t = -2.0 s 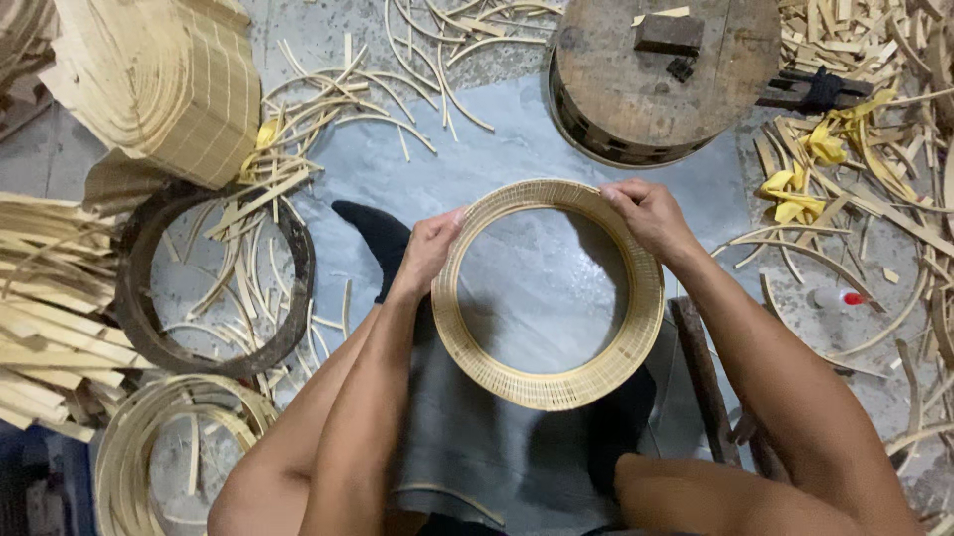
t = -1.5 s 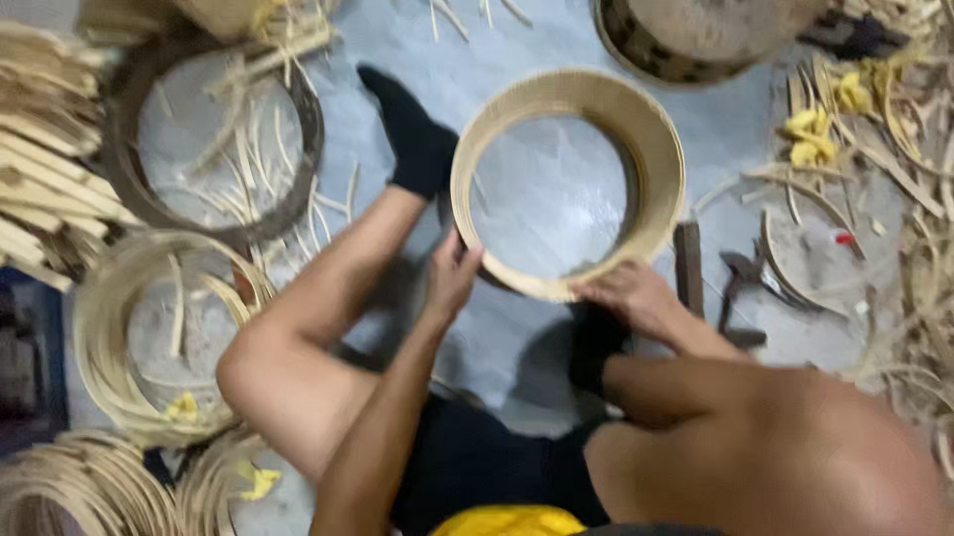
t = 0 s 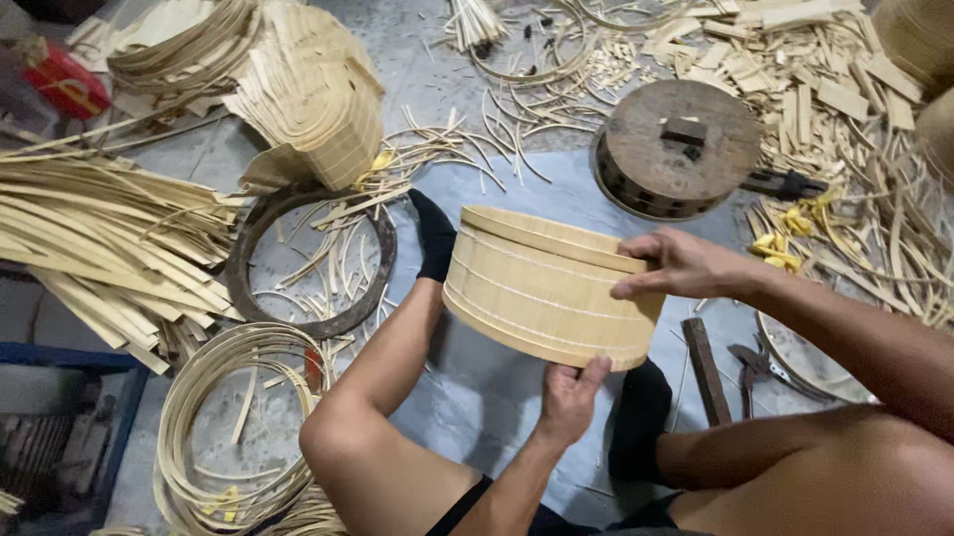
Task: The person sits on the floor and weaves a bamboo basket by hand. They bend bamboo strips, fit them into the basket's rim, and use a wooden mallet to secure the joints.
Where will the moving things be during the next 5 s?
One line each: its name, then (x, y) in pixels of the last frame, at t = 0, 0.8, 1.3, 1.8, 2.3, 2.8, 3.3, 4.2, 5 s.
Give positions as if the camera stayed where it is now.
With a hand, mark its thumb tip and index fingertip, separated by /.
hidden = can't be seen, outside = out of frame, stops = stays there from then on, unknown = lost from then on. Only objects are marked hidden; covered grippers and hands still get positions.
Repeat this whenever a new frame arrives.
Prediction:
round woven bamboo basket frame: (552, 290) (555, 298) (555, 297) (553, 292) (547, 276) (565, 288) (571, 282) (592, 238) (592, 238)
left hand: (606, 363)/(609, 342) (560, 351)/(555, 315) (514, 330)/(524, 303) (518, 336)/(525, 310) (503, 342)/(507, 304) (532, 339)/(542, 318) (480, 311)/(503, 288) (388, 322)/(386, 313) outside
right hand: (616, 299)/(629, 289) (630, 301)/(636, 288) (624, 314)/(616, 298) (613, 309)/(608, 293) (601, 298)/(602, 278) (591, 294)/(593, 279) (604, 289)/(612, 274) (536, 322)/(537, 318) (384, 339)/(389, 325)

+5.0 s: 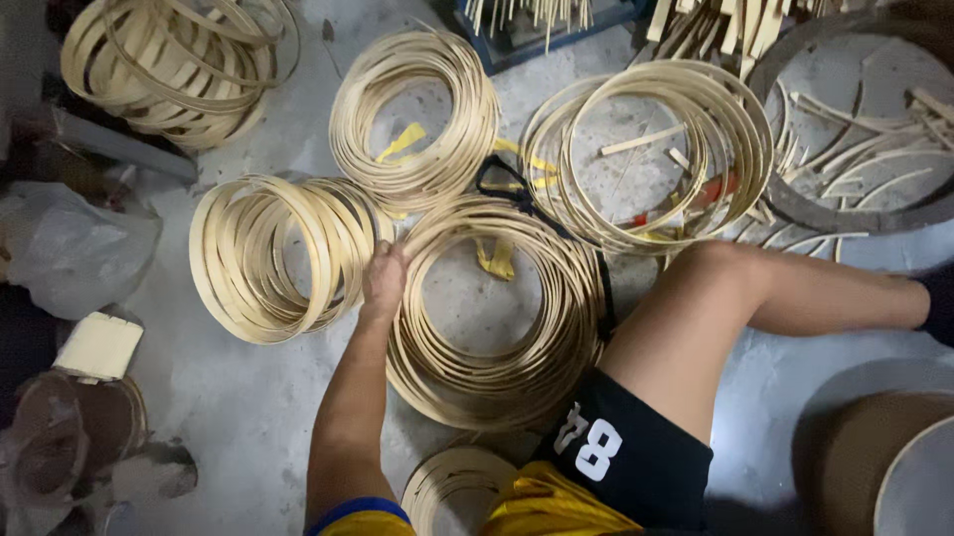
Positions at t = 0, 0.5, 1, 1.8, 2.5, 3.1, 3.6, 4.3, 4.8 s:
curved bamboo rim strip: (492, 316) (477, 327) (701, 381) outside outside outside outside outside outside
left hand: (411, 257)/(404, 247) (384, 239)/(388, 249) (592, 187)/(587, 203) (939, 354)/outside (923, 319)/(935, 315) outside outside outside outside
right hand: (768, 288)/(773, 281) (795, 312)/(801, 303) outside outside outside outside outside outside outside

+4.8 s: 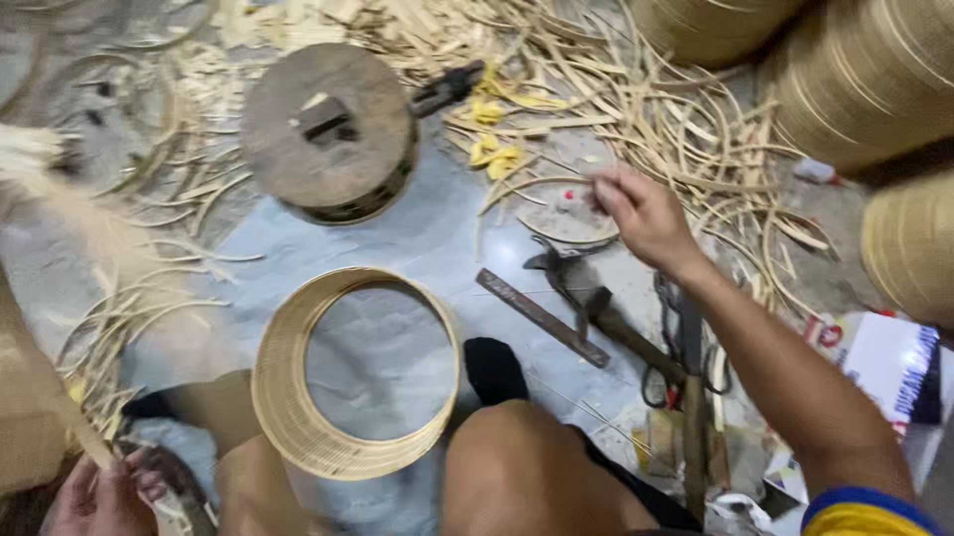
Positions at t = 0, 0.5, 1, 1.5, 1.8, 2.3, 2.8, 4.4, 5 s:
round woven bamboo basket frame: (358, 372) (358, 372) (358, 372) (358, 372) (358, 372) (358, 372) (358, 372) (358, 372) (277, 292)
curved bamboo rim strip: (89, 342) (373, 292) (556, 270) (597, 297) (605, 345) (457, 297) (422, 363) (294, 288) (298, 293)
metal pruning shears: (569, 280) (582, 265) (527, 275) (509, 258) (516, 269) (564, 249) stops
left hand: (114, 451)/(112, 440) (394, 295)/(399, 287) (462, 243)/(467, 236) (488, 240)/(497, 233) (472, 250)/(481, 244) outside (276, 327)/(268, 303) (244, 255)/(249, 248) (225, 267)/(221, 245)
right hand: (592, 193)/(581, 185) (577, 288)/(583, 248) (543, 293)/(531, 262) (517, 265)/(510, 249) (515, 274)/(518, 272) (592, 104)/(523, 119) (462, 227)/(454, 219) (274, 219)/(240, 221) (253, 299)/(237, 286)

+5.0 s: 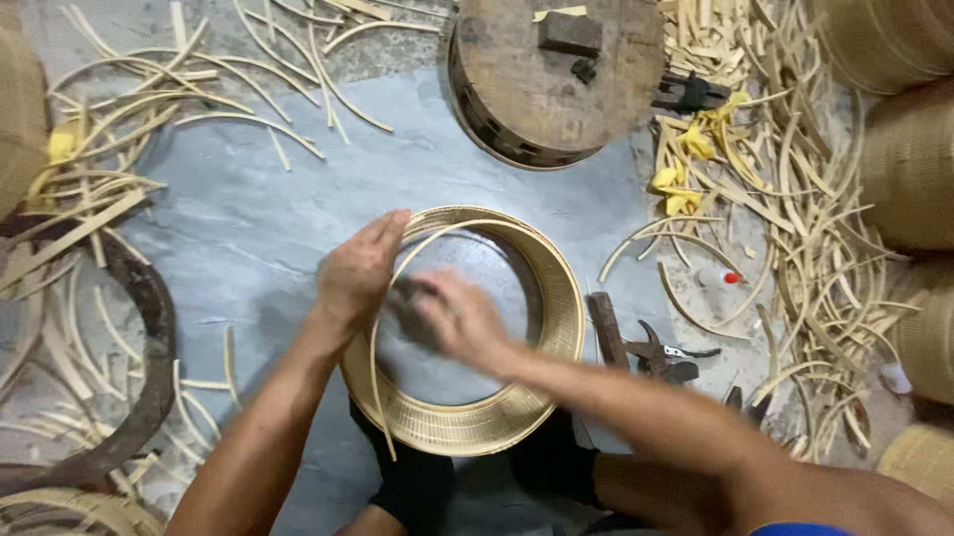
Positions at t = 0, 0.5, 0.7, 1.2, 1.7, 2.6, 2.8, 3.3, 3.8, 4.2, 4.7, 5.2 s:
round woven bamboo basket frame: (464, 331) (486, 346) (507, 358) (514, 352) (516, 339) (519, 362) stops
curved bamboo rim strip: (470, 331) (486, 341) (507, 352) (510, 347) (505, 334) (701, 417) (790, 474) (799, 458) (647, 223) (680, 311) (721, 340) (719, 315)
metal pruning shears: (665, 359) (665, 359) (665, 359) (665, 359) (665, 359) (677, 346) (631, 332) (614, 325) (637, 345) (619, 280) (630, 285) (621, 277)
left hand: (392, 246)/(400, 217) (411, 257)/(417, 232) (429, 265)/(442, 238) (439, 246)/(426, 240) (425, 243)/(416, 233) (604, 316)/(603, 324) (638, 342)/(632, 350) (640, 299)/(628, 293) (607, 253)/(606, 251) (624, 263)/(621, 253) (625, 266)/(623, 256) (626, 270)/(623, 261)
right hand: (411, 308)/(399, 281) (410, 341)/(412, 295) (430, 340)/(422, 295) (398, 331)/(386, 325) (403, 346)/(397, 320) (707, 401)/(702, 368) (686, 397)/(678, 365) (644, 384)/(664, 361) (659, 381)/(664, 366) (642, 314)/(644, 277) (650, 316)/(655, 281) (636, 305)/(636, 294)

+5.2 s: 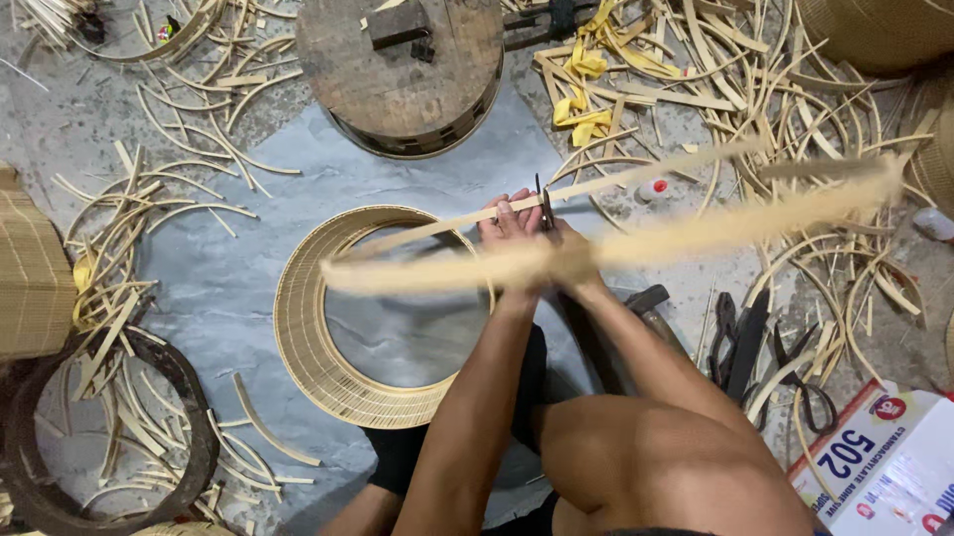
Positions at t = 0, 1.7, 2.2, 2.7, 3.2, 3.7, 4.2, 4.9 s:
round woven bamboo basket frame: (385, 317) hidden hidden (415, 252) (425, 282) (405, 282) (402, 277) (406, 295)
curved bamboo rim strip: (611, 223) hidden hidden (368, 243) (366, 271) (355, 255) (357, 255) (357, 268)
metal pruning shears: (546, 211) (510, 138) stops

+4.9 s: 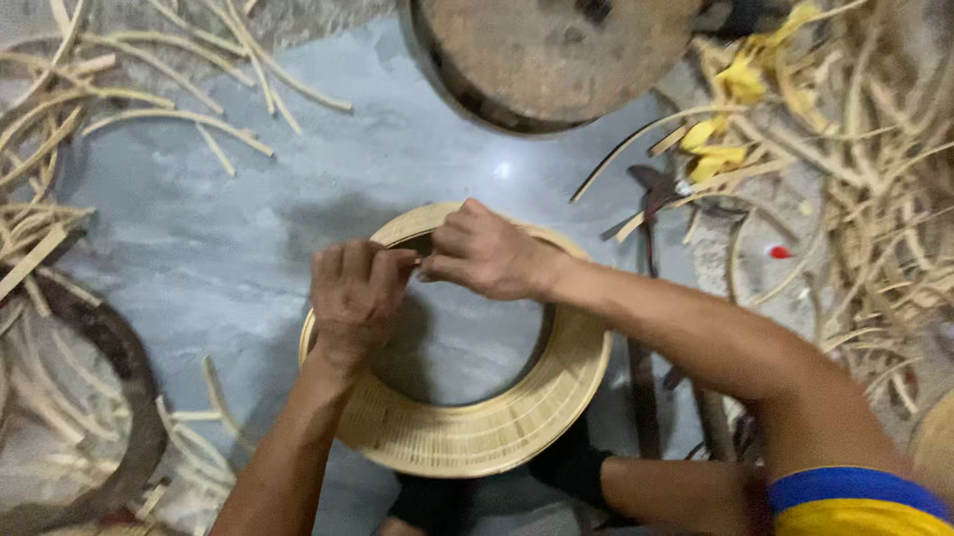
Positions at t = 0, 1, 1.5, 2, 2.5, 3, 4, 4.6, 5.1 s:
round woven bamboo basket frame: (455, 339) (480, 330) (485, 339) (494, 318) (496, 379) (486, 331) (478, 371) (516, 396) (518, 320)
curved bamboo rim strip: (455, 354) (484, 353) (486, 344) (494, 321) (496, 379) (486, 331) (478, 371) (516, 396) (518, 320)
dark wooden mallet stick: (644, 402) (644, 402) (644, 402) (644, 402) (644, 402) (644, 402) (644, 402) (687, 416) (688, 287)
left hand: (410, 257)/(397, 264) (432, 277)/(424, 284) (416, 262)/(423, 252) (415, 218)/(411, 221) (432, 276)/(426, 264) (420, 249)/(419, 245) (401, 272)/(395, 257) (395, 354)/(391, 329) (435, 219)/(421, 211)
right hand: (437, 282)/(440, 270) (454, 281)/(471, 274) (446, 250)/(437, 223) (448, 212)/(450, 199) (462, 271)/(460, 261) (448, 245)/(452, 235) (437, 263)/(432, 254) (757, 402)/(755, 387) (693, 350)/(706, 284)

